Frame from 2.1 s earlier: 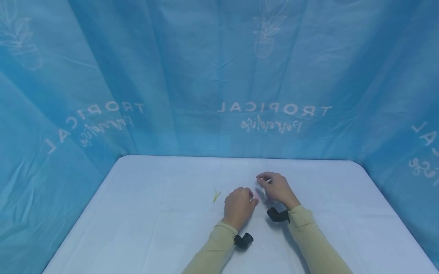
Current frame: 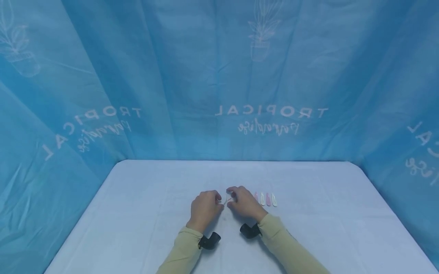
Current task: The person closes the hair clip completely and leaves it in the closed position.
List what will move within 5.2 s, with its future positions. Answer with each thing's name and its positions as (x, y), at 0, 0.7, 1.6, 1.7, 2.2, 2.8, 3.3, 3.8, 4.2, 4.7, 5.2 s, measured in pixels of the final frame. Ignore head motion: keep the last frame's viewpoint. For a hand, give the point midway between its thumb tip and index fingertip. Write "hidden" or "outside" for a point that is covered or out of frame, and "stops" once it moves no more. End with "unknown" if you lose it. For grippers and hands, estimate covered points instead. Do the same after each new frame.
left hand: (222, 204) (223, 205) (225, 205) (225, 205) (225, 202) (224, 200) (221, 198) (221, 196) stops

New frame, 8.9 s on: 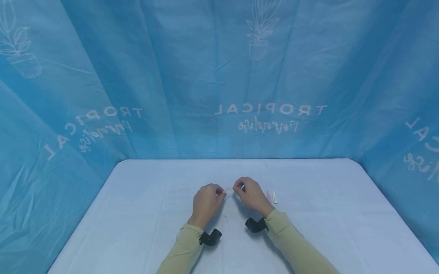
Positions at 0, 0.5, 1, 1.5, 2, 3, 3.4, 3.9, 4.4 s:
pale cream hair clip: (229, 190) (231, 190) (233, 191) (238, 192) (243, 191) (248, 192) (249, 193) stops
left hand: (225, 193) (227, 195) (230, 197) (237, 197) (242, 197) (249, 198) stops
right hand: (236, 188) (237, 187) (238, 187) (242, 184) (244, 184) (250, 183) (251, 184) (252, 187) (252, 188)

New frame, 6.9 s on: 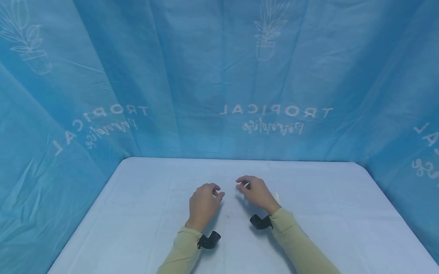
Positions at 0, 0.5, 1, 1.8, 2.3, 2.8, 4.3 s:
left hand: (222, 192) (214, 195) (215, 199) (217, 203) (217, 203) (217, 201) (211, 193)
right hand: (238, 185) (229, 187) (222, 189) (220, 191) (220, 192) (221, 191) (224, 193)

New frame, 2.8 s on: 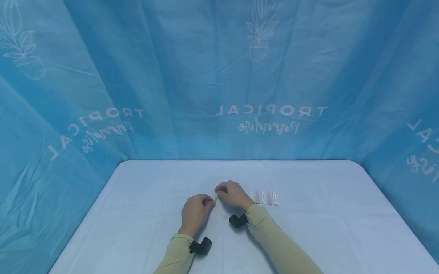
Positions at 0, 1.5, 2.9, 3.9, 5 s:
left hand: (214, 202) (209, 194) stops

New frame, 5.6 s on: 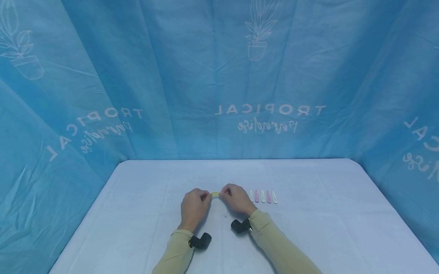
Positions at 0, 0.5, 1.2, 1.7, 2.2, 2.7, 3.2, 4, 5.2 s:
yellow hair clip: (215, 195) (216, 193) (216, 193) (217, 193) (219, 192) (226, 190) (231, 190) (240, 189) (245, 195)
left hand: (210, 195) (210, 195) (212, 195) (214, 196) (217, 197) (224, 197) (231, 196) (239, 195) (245, 201)
right hand: (222, 194) (222, 193) (222, 191) (223, 189) (224, 186) (228, 183) (233, 183) (241, 183) (246, 188)

